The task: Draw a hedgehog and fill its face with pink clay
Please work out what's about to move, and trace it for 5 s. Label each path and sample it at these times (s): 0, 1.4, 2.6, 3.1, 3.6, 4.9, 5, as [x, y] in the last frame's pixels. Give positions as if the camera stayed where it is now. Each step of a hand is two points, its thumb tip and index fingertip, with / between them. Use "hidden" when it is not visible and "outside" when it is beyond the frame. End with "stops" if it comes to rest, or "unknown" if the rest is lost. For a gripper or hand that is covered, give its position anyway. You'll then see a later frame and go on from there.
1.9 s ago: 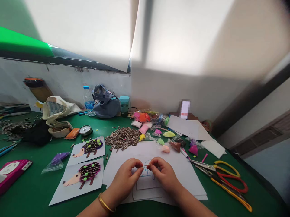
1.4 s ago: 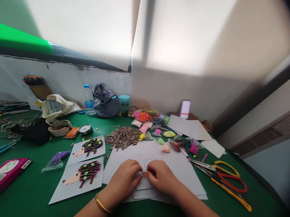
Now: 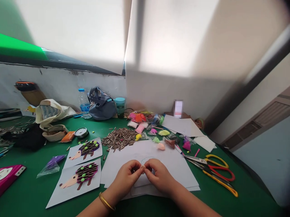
scissors with red and yellow handles: [207, 164] [207, 164] [212, 157] [163, 173] [154, 177] [191, 162] [193, 163]
flattened piece of pale pink clay: [143, 166] [148, 175] [141, 165] [137, 162] stops
left hand: [145, 168]/[143, 171] [146, 174]/[148, 176] [142, 163]/[140, 163] [138, 160]/[136, 161] [137, 162]/[136, 162] [138, 160]/[136, 163] [138, 160]/[136, 163]
right hand: [145, 169]/[145, 172] [144, 176]/[146, 178] [222, 164]/[216, 148] [163, 190]/[160, 167] [153, 198]/[152, 181] [196, 163]/[188, 155] [177, 163]/[173, 160]

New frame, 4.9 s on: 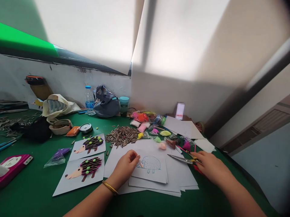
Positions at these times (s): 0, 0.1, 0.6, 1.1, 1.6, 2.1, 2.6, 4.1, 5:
scissors with red and yellow handles: [191, 162] [193, 163] [193, 163] [193, 163] [193, 163] [192, 159] [192, 156] stops
flattened piece of pale pink clay: [138, 157] [138, 158] [137, 157] [138, 158] [138, 158] [138, 158] [138, 157] [143, 166] [145, 162]
left hand: [141, 156]/[139, 159] [141, 156]/[138, 159] [140, 156]/[136, 160] [139, 157]/[137, 160] [139, 157]/[136, 161] [139, 157]/[136, 161] [139, 157]/[138, 160] [136, 174]/[144, 165] [142, 170]/[148, 165]
right hand: [196, 163]/[188, 155] [178, 161]/[174, 159] [145, 162]/[145, 163] [160, 154]/[156, 152] [167, 157]/[162, 153] [177, 154]/[174, 150] [160, 153]/[157, 153] [157, 161]/[151, 154] [152, 163]/[146, 161]

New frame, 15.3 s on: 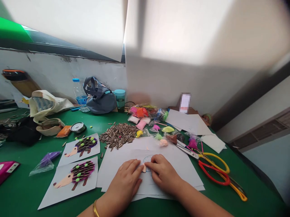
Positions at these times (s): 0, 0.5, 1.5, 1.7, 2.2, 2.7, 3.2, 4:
right hand: [153, 169]/[144, 164] [153, 170]/[143, 165] [152, 175]/[142, 170] [152, 175]/[142, 170] [151, 175]/[141, 169] [153, 172]/[143, 167] [154, 173]/[144, 167] [156, 176]/[144, 170]

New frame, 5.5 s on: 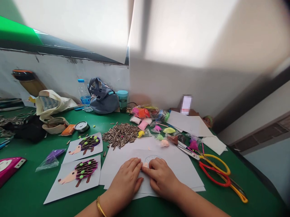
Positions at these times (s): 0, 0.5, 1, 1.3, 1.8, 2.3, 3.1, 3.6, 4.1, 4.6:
right hand: [153, 178]/[142, 169] [154, 173]/[144, 165] [154, 173]/[145, 166] [153, 174]/[144, 168] [154, 171]/[145, 163] [156, 175]/[146, 170] [159, 178]/[147, 173] [160, 176]/[147, 170] [159, 177]/[146, 170] [156, 179]/[145, 170]

